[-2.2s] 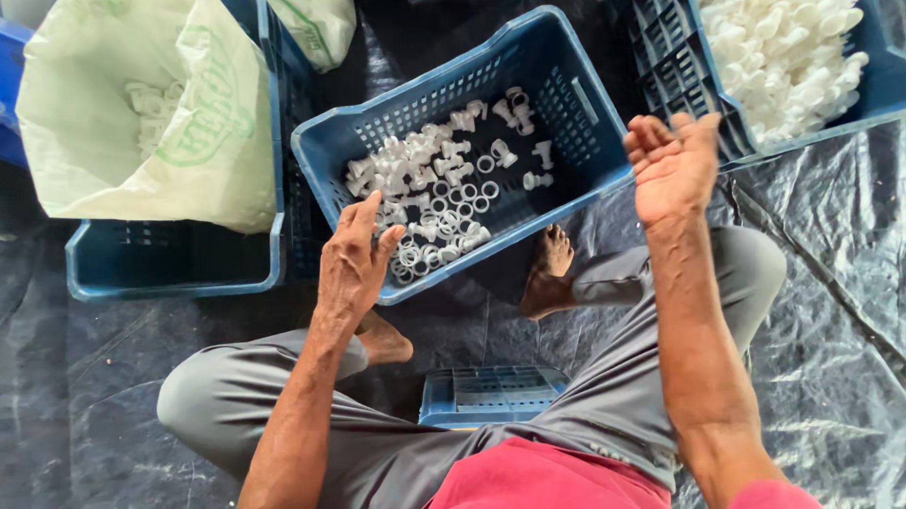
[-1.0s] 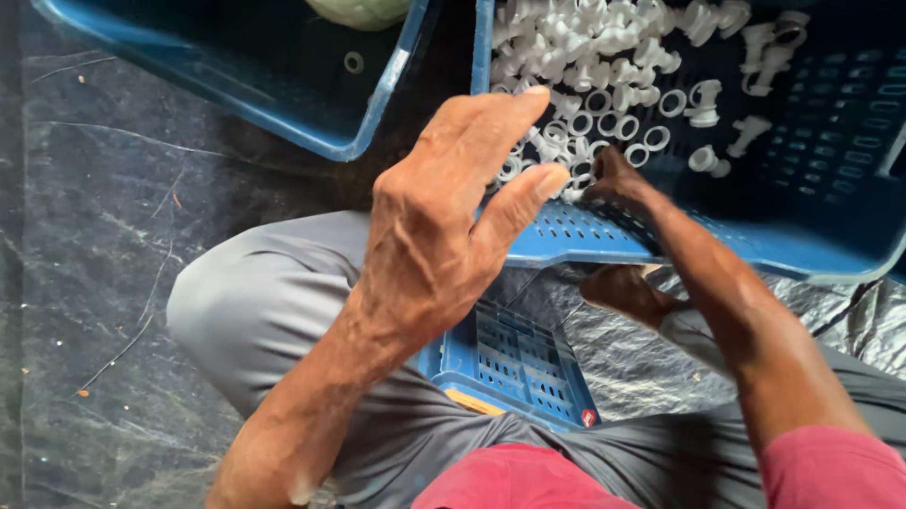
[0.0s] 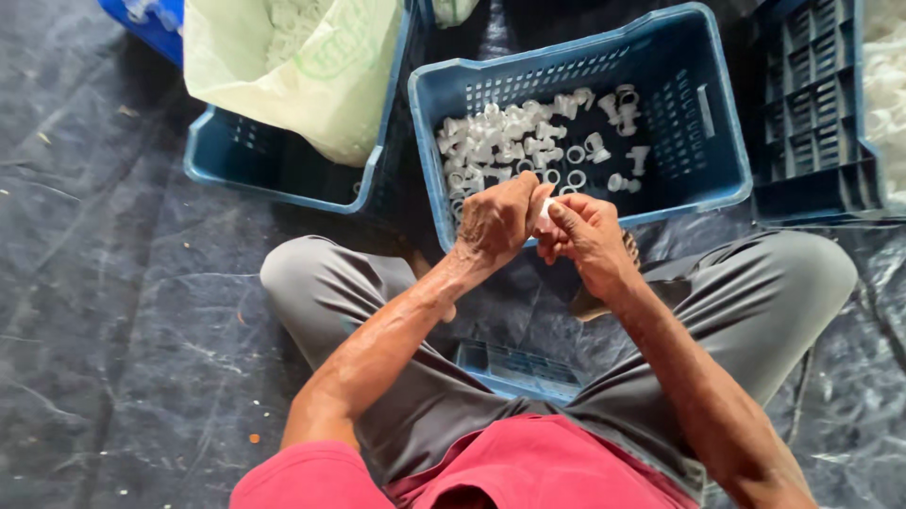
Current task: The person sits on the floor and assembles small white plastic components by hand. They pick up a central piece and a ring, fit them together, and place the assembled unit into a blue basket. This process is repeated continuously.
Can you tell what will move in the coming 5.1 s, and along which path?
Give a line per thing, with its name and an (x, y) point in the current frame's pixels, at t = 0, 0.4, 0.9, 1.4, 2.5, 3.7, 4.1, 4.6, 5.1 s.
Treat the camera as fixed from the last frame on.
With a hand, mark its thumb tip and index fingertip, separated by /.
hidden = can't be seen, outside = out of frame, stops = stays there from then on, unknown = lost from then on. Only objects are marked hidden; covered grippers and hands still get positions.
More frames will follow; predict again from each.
white plastic fitting: (542, 215) (527, 208) (528, 208) (519, 204) (496, 192) hidden hidden hidden hidden
white plastic ring: (548, 212) (534, 210) (534, 208) hidden (503, 194) hidden hidden hidden hidden
left hand: (544, 188)/(525, 201) (525, 178)/(515, 193) (531, 180)/(510, 195) (519, 175)/(502, 189) (493, 165)/(474, 183) (494, 162)/(485, 146) (439, 116)/(431, 112) (398, 110)/(388, 104) (438, 128)/(428, 119)
right hand: (553, 203)/(540, 217) (552, 218)/(550, 191) (547, 207)/(541, 187) (531, 226)/(524, 178) (524, 252)/(516, 215) (869, 159)/(798, 146) (621, 172)/(619, 175) (510, 227)/(512, 215) (509, 200)/(513, 203)

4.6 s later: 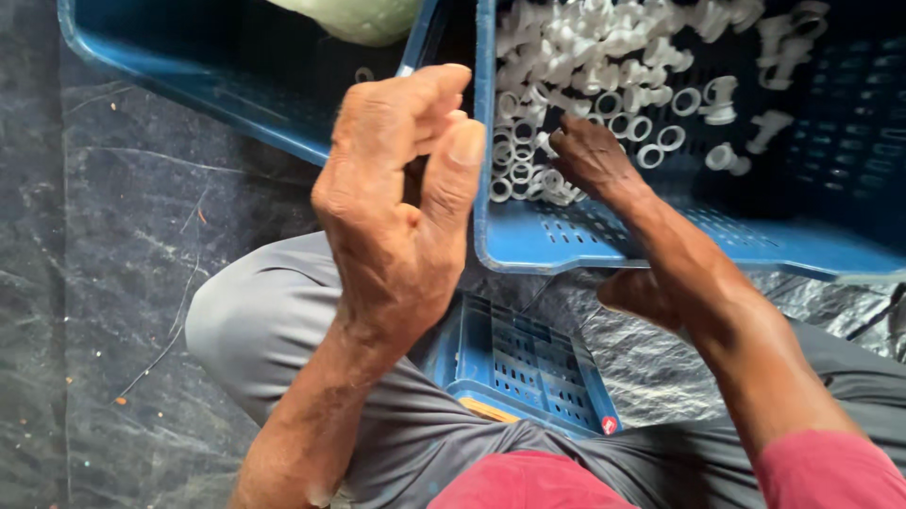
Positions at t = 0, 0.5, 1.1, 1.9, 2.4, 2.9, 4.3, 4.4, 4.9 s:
white plastic fitting: hidden (584, 157) (647, 283) (591, 227) (616, 254) hidden hidden hidden hidden
white plastic ring: hidden (583, 138) (658, 286) (600, 229) (624, 253) hidden hidden hidden hidden
white plastic fitting: hidden hidden hidden hidden hidden hidden (656, 93) (665, 103) (659, 206)
white plastic fitting: hidden hidden hidden hidden hidden hidden hidden (641, 141) (690, 300)
left hand: (475, 127)/(454, 93) (537, 137)/(520, 106) (662, 254)/(625, 251) (600, 185)/(557, 201) (623, 244)/(584, 239) (581, 194)/(573, 165) (530, 128)/(527, 114) (574, 146)/(565, 117) (659, 236)/(651, 192)
right hand: (555, 164)/(563, 149) (572, 147)/(574, 148) (676, 287)/(656, 246) (683, 383)/(656, 320) (626, 245)/(613, 215) outside (645, 110)/(653, 79) (659, 130)/(651, 97) (729, 282)/(695, 250)

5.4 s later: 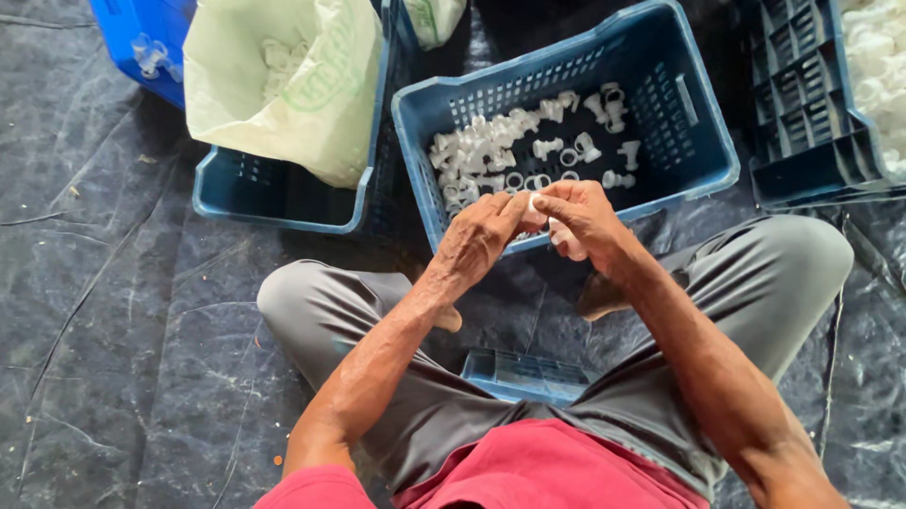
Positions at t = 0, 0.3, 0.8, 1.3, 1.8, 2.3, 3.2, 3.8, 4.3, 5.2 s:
white plastic fitting: (534, 211) (507, 196) (489, 183) (513, 198) (512, 210) (513, 208) (503, 241) (488, 237) (586, 165) outside
white plastic fitting: (568, 242) (568, 228) (559, 228) (551, 228) (541, 184) (531, 188) (515, 204) (506, 198) (507, 200) (843, 43)
left hand: (525, 228)/(529, 202) (510, 206)/(506, 194) (488, 199)/(475, 189) (508, 205)/(511, 180) (541, 216)/(515, 196) (535, 213)/(515, 190) (514, 214)/(509, 208) (499, 209)/(483, 205) (499, 210)/(485, 206) (819, 39)/(791, 38)
right hand: (536, 196)/(532, 203) (546, 213)/(532, 197) (551, 223)/(532, 205) (551, 169)/(522, 186) (554, 170)/(558, 147) (533, 185)/(538, 164) (526, 217)/(516, 191) (587, 196)/(554, 203) (593, 204)/(570, 221) (841, 178)/(753, 183)

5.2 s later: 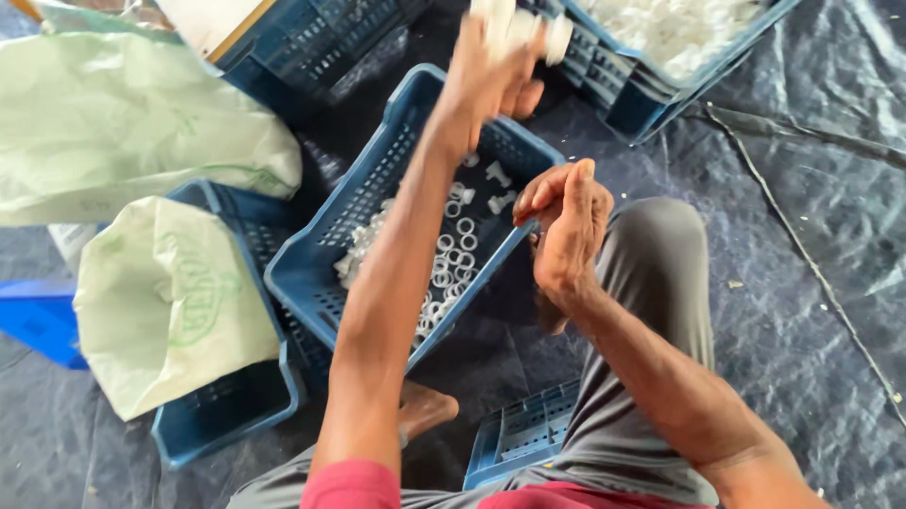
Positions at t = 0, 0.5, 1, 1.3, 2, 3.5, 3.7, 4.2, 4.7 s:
white plastic fitting: hidden hidden hidden hidden hidden (403, 310) (411, 307) (389, 313) (342, 310)
white plastic fitting: hidden hidden hidden hidden hidden (445, 319) (445, 320) (441, 306) (423, 302)
left hand: (524, 46)/(508, 53) (410, 189)/(416, 186) (238, 297)/(257, 280) (205, 335)/(207, 325) (225, 329)/(210, 320) (403, 329)/(389, 328) (405, 324)/(396, 322) (395, 324)/(378, 323) (345, 319)/(335, 320)
right hand: (593, 167)/(543, 202) (545, 151)/(515, 197) (438, 231)/(438, 222) (449, 228)/(436, 208) (406, 243)/(391, 219) (408, 289)/(419, 309) (403, 292)/(414, 307) (394, 288)/(386, 274) (405, 327)/(431, 318)

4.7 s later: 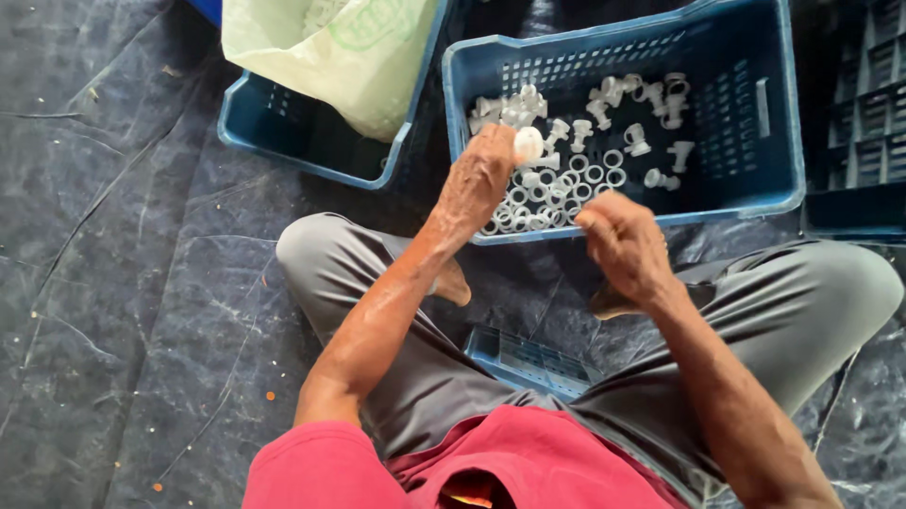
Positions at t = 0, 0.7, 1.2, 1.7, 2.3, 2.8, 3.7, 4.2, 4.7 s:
white plastic fitting: (527, 144) (547, 164) hidden hidden hidden hidden hidden (685, 145) hidden
white plastic fitting: (604, 203) (602, 178) (567, 171) (559, 181) (557, 180) (543, 167) (530, 161) (704, 130) hidden
left hand: (521, 154)/(512, 147) (545, 171)/(560, 144) (572, 188)/(556, 166) (550, 185)/(557, 172) (556, 174)/(540, 171) (541, 164)/(531, 163) (529, 157)/(517, 161) (706, 118)/(702, 121) unknown
right hand: (576, 209)/(580, 220) (618, 166)/(609, 137) (587, 170)/(583, 148) (597, 156)/(563, 181) (589, 168)/(570, 149) (605, 163)/(588, 144) (657, 172)/(603, 172) (838, 196)/(755, 180) (878, 218)/(818, 209)

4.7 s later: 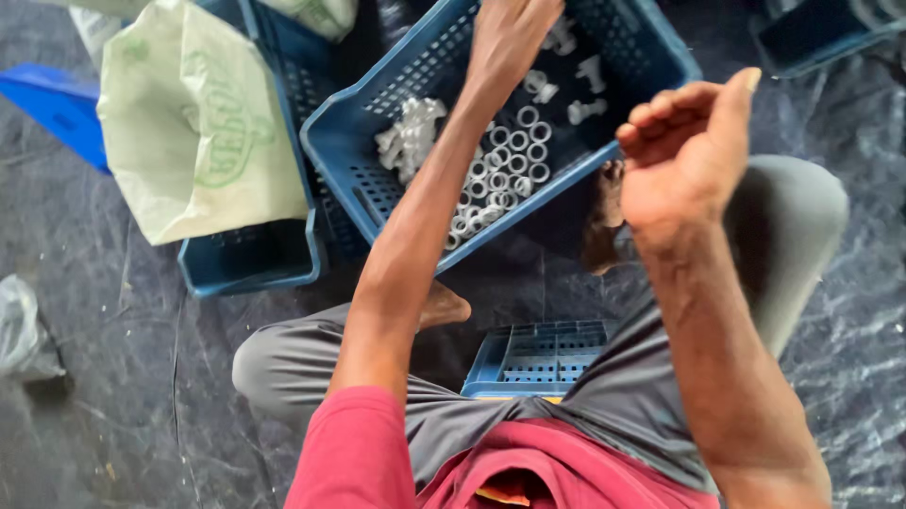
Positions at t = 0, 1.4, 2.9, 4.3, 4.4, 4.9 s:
white plastic fitting: hidden (443, 206) (286, 201) hidden hidden hidden
white plastic fitting: hidden hidden hidden (434, 201) (431, 201) (410, 198)
right hand: (757, 79)/(687, 105) (442, 197)/(444, 205) (511, 161)/(499, 145) (445, 228)/(437, 206) (446, 194)/(438, 175) (498, 189)/(482, 184)

